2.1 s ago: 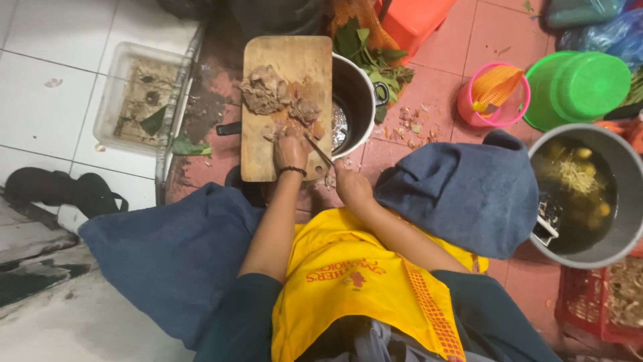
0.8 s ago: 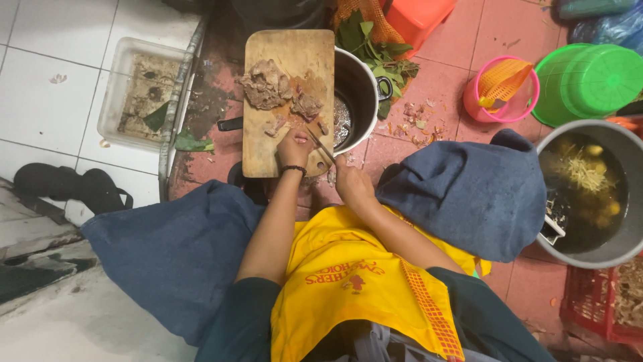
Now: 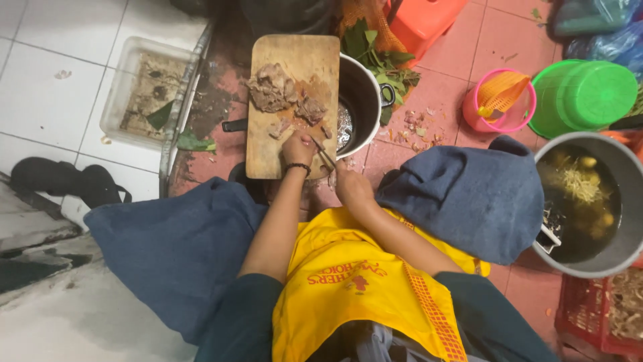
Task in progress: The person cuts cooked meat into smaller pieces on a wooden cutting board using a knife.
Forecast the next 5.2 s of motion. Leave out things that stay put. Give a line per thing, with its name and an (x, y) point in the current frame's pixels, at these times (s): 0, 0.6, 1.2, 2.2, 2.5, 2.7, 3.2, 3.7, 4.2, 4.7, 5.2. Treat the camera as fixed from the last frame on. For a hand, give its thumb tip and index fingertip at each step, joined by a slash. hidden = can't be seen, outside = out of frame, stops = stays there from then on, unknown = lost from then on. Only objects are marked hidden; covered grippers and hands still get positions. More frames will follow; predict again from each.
kitchen knife: (325, 156) (330, 156) (335, 146) (328, 141) (329, 150) (325, 139) (332, 146) (325, 142) (328, 146) stops
cooked meat slice: (306, 139) (308, 134) (310, 129) (310, 121) (308, 131) (307, 122) (307, 135) (307, 123) (308, 122) (308, 140) (311, 138)
left hand: (310, 141)/(308, 138) (313, 137)/(310, 133) (315, 133)/(305, 123) (314, 132)/(316, 116) (315, 136)/(312, 132) (315, 131)/(312, 127) (312, 142)/(311, 134) (314, 135)/(312, 129) (315, 132)/(313, 129) (315, 146)/(309, 138) (316, 141)/(313, 136)
right hand: (344, 177)/(342, 169) (349, 181)/(347, 168) (356, 166)/(357, 164) (345, 160)/(342, 152) (344, 167)/(343, 164) (340, 159)/(339, 155) (350, 166)/(349, 159) (339, 157)/(339, 156) (343, 167)/(342, 160) (350, 168)/(350, 167) (349, 168)/(346, 165)

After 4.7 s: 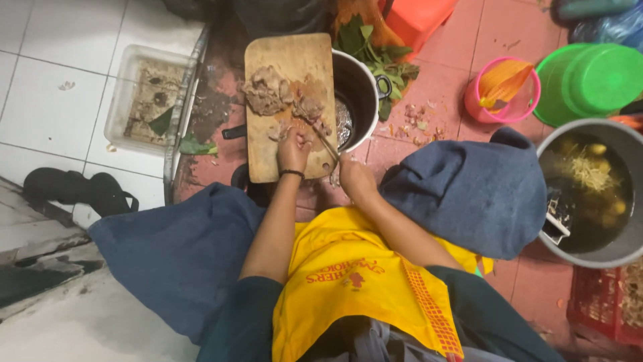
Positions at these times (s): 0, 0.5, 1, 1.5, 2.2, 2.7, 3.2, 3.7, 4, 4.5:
kitchen knife: (328, 145) (324, 146) (325, 148) (323, 150) (319, 153) (317, 145) (321, 148) (341, 144) (325, 150) (328, 148)
cooked meat slice: (302, 140) (305, 138) (305, 134) (302, 132) (302, 136) (303, 135) (306, 153) hidden hidden hidden
small cooked meat piece: (277, 132) (277, 132) (277, 132) (277, 132) (277, 132) (277, 132) (282, 131) (293, 133) (305, 141) (307, 139)
left hand: (311, 146)/(304, 138) (311, 140)/(308, 136) (310, 143)/(307, 133) (307, 141)/(305, 135) (303, 140)/(302, 142) (304, 135)/(302, 135) (285, 134)/(290, 131) (294, 138)/(291, 132) (304, 144)/(300, 134) (313, 139)/(303, 137)
right hand: (346, 165)/(346, 164) (344, 165)/(341, 163) (344, 166)/(343, 164) (344, 168)/(342, 165) (338, 169)/(335, 167) (330, 164)/(330, 163) (339, 169)/(340, 166) (356, 163)/(354, 161) (342, 169)/(341, 167) (346, 170)/(345, 166)

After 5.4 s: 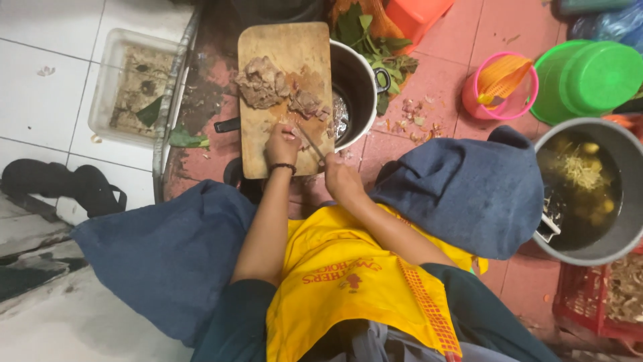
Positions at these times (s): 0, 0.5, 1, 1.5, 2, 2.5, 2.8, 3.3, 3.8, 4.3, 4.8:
kitchen knife: (313, 145) (307, 139) (308, 145) (307, 145) (302, 132) (303, 132) (299, 136) (304, 144) (305, 141) stops
small cooked meat piece: (294, 133) (293, 129) (293, 131) (291, 131) (292, 127) (290, 119) (288, 131) (294, 135) (293, 131) (289, 120) (290, 118)
left hand: (296, 137)/(289, 129) (297, 135)/(292, 130) (298, 136)/(295, 133) (296, 130)/(292, 134) (297, 130)/(291, 127) (291, 118)/(291, 115) (293, 122)/(291, 128) (295, 126)/(291, 128) (292, 127)/(293, 125) (290, 117)/(293, 116) (292, 117)/(292, 115)
right hand: (332, 164)/(331, 163) (323, 162)/(324, 160) (326, 167)/(327, 165) (325, 167)/(325, 161) (322, 156)/(321, 145) (323, 155)/(322, 150) (317, 157)/(318, 149) (323, 167)/(321, 155) (323, 163)/(322, 155) (319, 156)/(318, 148) (324, 154)/(324, 150)

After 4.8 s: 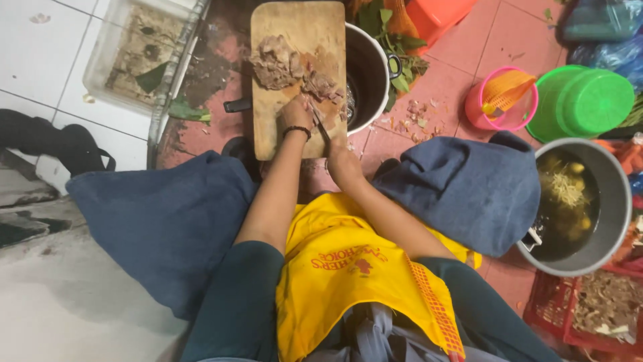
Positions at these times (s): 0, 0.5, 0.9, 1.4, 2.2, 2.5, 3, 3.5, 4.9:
kitchen knife: (320, 128) (334, 142) (348, 149) (343, 144) (329, 132) (342, 154) (343, 146) stops
small cooked meat piece: (306, 106) (315, 108) (325, 125) (323, 125) (323, 124) (326, 130) (326, 130) (323, 122) (319, 132)
left hand: (309, 105)/(308, 103) (309, 103)/(308, 105) (316, 129)/(328, 121) (314, 132)/(318, 127) (320, 132)/(322, 117) (325, 134)/(331, 129) (329, 138)/(325, 128) (330, 127)/(327, 122) (325, 142)/(319, 134)
right hand: (336, 147)/(336, 143) (352, 170)/(353, 161) (363, 174)/(365, 172) (361, 169)/(361, 166) (343, 149)/(342, 146) (362, 173)/(360, 169) (358, 167)/(356, 164) (360, 164)/(357, 157) (355, 166)/(354, 164)

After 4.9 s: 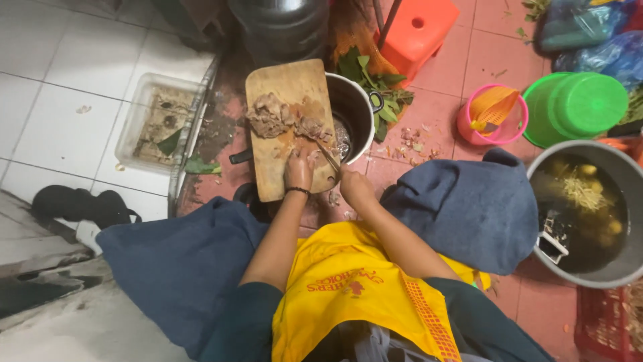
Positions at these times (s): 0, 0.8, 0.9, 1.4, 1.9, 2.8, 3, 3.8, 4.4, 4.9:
small cooked meat piece: (306, 151) (310, 144) (309, 136) (309, 146) (307, 136) (305, 147) (307, 153) (304, 144) (302, 152) (299, 151)
left hand: (314, 159)/(307, 152) (313, 149)/(309, 145) (314, 144)/(310, 140) (311, 152)/(307, 142) (313, 145)/(311, 142) (309, 154)/(305, 145) (312, 156)/(305, 144) (308, 146)/(304, 140) (307, 151)/(305, 152) (304, 153)/(300, 145)
right hand: (343, 175)/(343, 174) (344, 177)/(339, 171) (341, 171)/(338, 166) (342, 171)/(342, 171) (336, 162)/(337, 159) (340, 175)/(339, 173) (342, 173)/(340, 170) (337, 172)/(336, 166) (342, 172)/(340, 171) (349, 172)/(347, 170)

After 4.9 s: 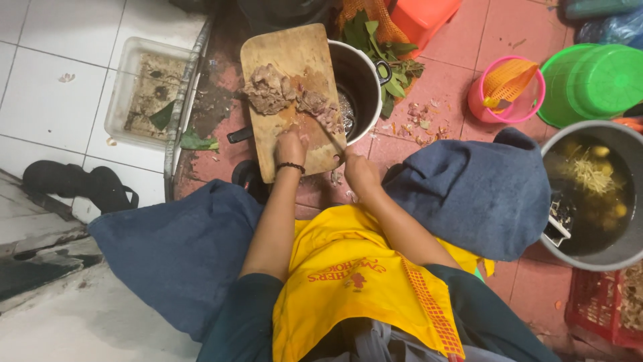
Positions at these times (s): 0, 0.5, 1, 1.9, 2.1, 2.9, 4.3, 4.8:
kitchen knife: (335, 141) (335, 141) (320, 148) (315, 157) (305, 147) (327, 137) (321, 138) (303, 113)
thick cooked meat chunk: (313, 102) (313, 102) (313, 102) (313, 102) (313, 102) (312, 97) (307, 125) (303, 118)
chopped meat bits: (333, 120) (333, 120) (332, 118) (332, 118) (332, 118) (333, 123) (346, 114) (346, 114)
left hand: (305, 138)/(301, 128) (298, 131)/(298, 130) (286, 141)/(285, 139) (295, 135)/(294, 137) (293, 132)/(294, 136) (308, 109)/(310, 99) (314, 138)/(301, 119) (310, 129)/(302, 118)
right hand: (352, 158)/(350, 157) (352, 159)/(350, 157) (341, 166)/(340, 164) (333, 172)/(332, 163) (326, 161)/(326, 159) (341, 160)/(345, 158) (339, 161)/(338, 158) (319, 134)/(323, 131)

